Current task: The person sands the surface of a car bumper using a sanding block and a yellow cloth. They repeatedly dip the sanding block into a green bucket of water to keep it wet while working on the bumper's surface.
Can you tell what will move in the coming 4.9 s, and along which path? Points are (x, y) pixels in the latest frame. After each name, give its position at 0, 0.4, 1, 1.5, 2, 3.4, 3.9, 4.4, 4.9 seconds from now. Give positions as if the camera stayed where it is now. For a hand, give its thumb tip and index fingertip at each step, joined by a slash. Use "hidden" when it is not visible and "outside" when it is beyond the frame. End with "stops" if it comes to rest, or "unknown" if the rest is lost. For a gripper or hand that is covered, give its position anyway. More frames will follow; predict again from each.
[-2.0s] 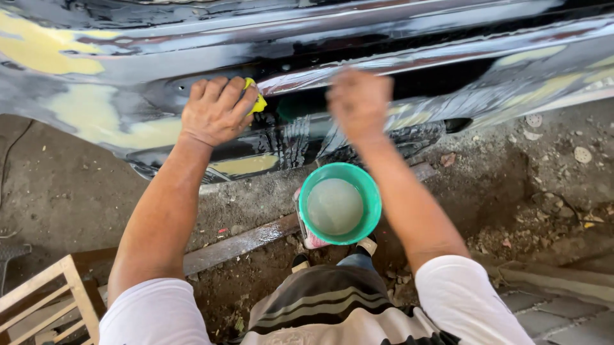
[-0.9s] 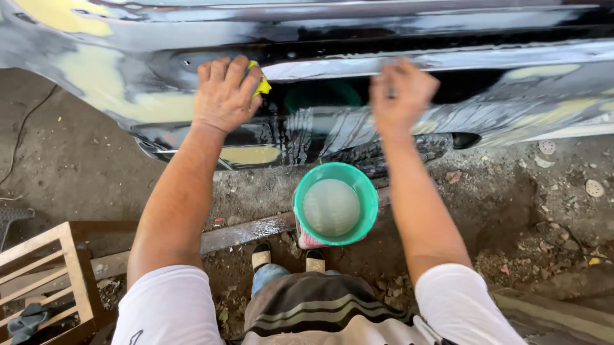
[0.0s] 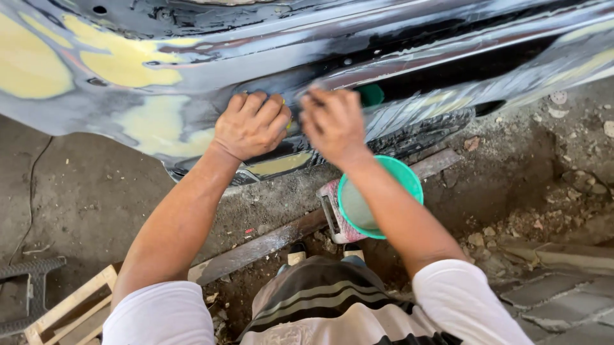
dark gray sanding block: (309, 97) (311, 94) (374, 75) (317, 97) (316, 99) (361, 93) (309, 113) (313, 102) (313, 103)
right hand: (307, 111)/(307, 99) (302, 114)/(304, 99) (365, 80)/(371, 69) (314, 111)/(316, 98) (311, 117)/(311, 101) (355, 95)/(361, 83) (319, 113)/(323, 102) (311, 120)/(310, 104) (342, 107)/(344, 99)

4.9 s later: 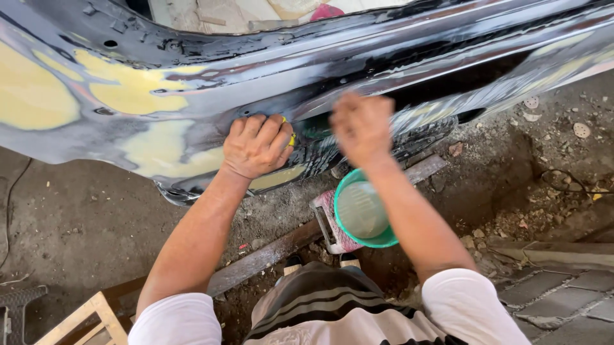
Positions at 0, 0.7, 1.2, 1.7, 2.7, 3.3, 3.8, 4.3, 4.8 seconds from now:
yellow and gray cloth: (289, 134) (288, 132) (289, 132) (290, 134) (293, 131) (293, 133) (292, 134) (280, 153) (260, 149)
dark gray sanding block: (308, 116) (307, 118) (308, 116) (337, 108) (394, 93) (312, 121) (313, 112) (308, 119) (345, 138)
left hand: (287, 146)/(287, 125) (289, 143)/(288, 125) (289, 141)/(288, 123) (289, 145)/(288, 124) (293, 143)/(291, 125) (293, 145)/(293, 125) (291, 141)/(291, 125) (279, 158)/(280, 137) (262, 157)/(262, 138)
right hand: (335, 119)/(338, 112) (305, 133)/(305, 124) (306, 132)/(305, 120) (331, 122)/(333, 110) (383, 102)/(388, 91) (306, 136)/(308, 127) (305, 134)/(303, 120) stops

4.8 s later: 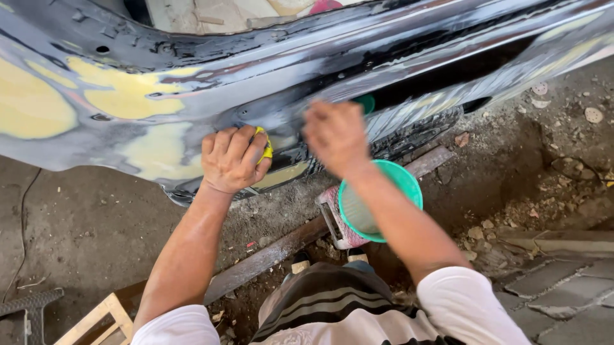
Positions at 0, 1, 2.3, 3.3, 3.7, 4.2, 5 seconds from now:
yellow and gray cloth: (264, 145) hidden (385, 167) (391, 198) (384, 202) (377, 207) (354, 209)
dark gray sanding block: (350, 130) (411, 158) (396, 178) (363, 192) (371, 181) (368, 189) (384, 194)
left hand: (266, 153)/(265, 133) (436, 77)/(439, 66) (377, 168)/(370, 162) (396, 221)/(390, 216) (358, 199)/(355, 196) (376, 211)/(375, 207) (363, 202)/(350, 200)
right hand: (310, 130)/(310, 115) (402, 161)/(407, 150) (393, 176)/(392, 177) (362, 191)/(360, 188) (369, 180)/(370, 179) (365, 188)/(366, 186) (386, 187)/(387, 186)

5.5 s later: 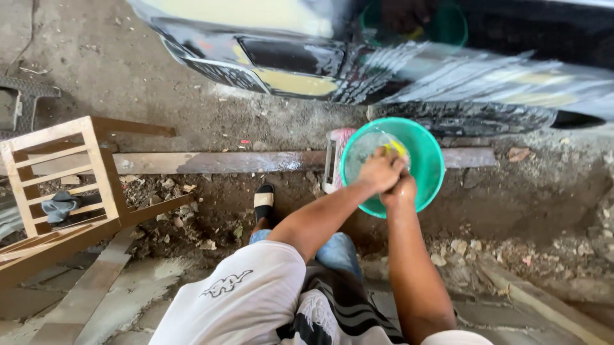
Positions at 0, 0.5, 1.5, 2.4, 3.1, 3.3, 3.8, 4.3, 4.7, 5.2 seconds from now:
yellow and gray cloth: (395, 153) (396, 166) (386, 162) outside hidden hidden hidden hidden hidden hidden
dark gray sanding block: (411, 168) (403, 174) (393, 170) outside outside outside outside outside outside outside
left hand: (405, 162)/(394, 154) (406, 159)/(392, 159) (393, 156)/(380, 157) outside unknown
right hand: (401, 163)/(391, 152) (411, 168)/(403, 161) (398, 162)/(395, 158) outside outside outside outside outside outside outside

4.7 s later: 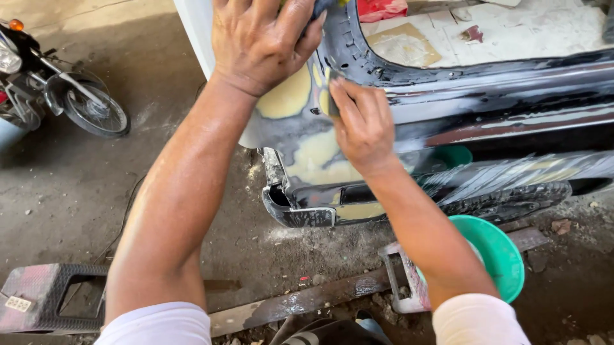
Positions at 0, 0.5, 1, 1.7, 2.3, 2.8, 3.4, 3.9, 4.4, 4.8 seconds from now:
yellow and gray cloth: (324, 5) (304, 3) (304, 4) (305, 4) (308, 19) (318, 16) stops
dark gray sanding block: (335, 92) (346, 103) (314, 86) (329, 105) (332, 112) (334, 108) (330, 114) (325, 103) (326, 103) (331, 114)
left hand: (305, 26)/outside (289, 19)/outside unknown
right hand: (342, 109)/(334, 82) (346, 116)/(333, 91) (325, 99)/(313, 77) (344, 117)/(325, 91) (343, 120)/(327, 95) (343, 121)/(329, 96) (335, 118)/(328, 102) (340, 117)/(327, 95) (337, 114)/(328, 93) (338, 118)/(331, 100)

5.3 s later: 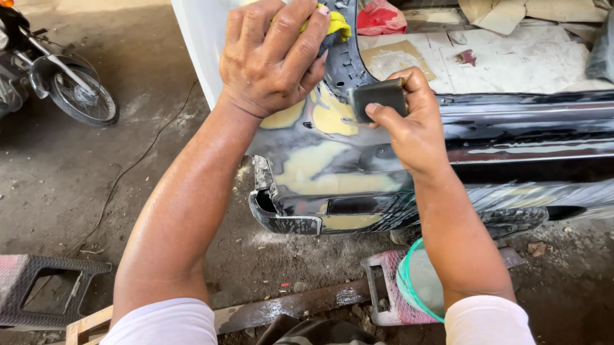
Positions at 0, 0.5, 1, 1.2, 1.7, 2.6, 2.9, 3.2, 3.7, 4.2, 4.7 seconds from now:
yellow and gray cloth: (334, 28) (337, 29) (338, 34) (337, 35) (339, 36) (339, 33) (339, 34) (343, 34) (338, 36) (340, 43) (343, 92)
dark gray sanding block: (378, 101) (363, 107) (335, 107) (338, 116) (336, 101) (335, 101) (335, 103) (340, 105) (339, 109) (335, 107) (386, 127)
left hand: (305, 56)/(318, 17) (309, 59)/(322, 20) (311, 61)/(322, 23) (310, 61)/(322, 23) (312, 64)/(323, 24) (310, 62)/(321, 24) (310, 62)/(323, 24) (311, 60)/(324, 25) (309, 62)/(322, 25) (314, 69)/(325, 32) (331, 105)/(334, 96)
right hand: (369, 108)/(384, 93) (361, 112)/(367, 96) (339, 123)/(339, 103) (343, 129)/(342, 109) (333, 109)/(338, 99) (341, 118)/(342, 98) (340, 120)/(342, 100) (341, 119)/(343, 101) (341, 119)/(342, 101) (339, 117)/(341, 102) (381, 130)/(388, 120)

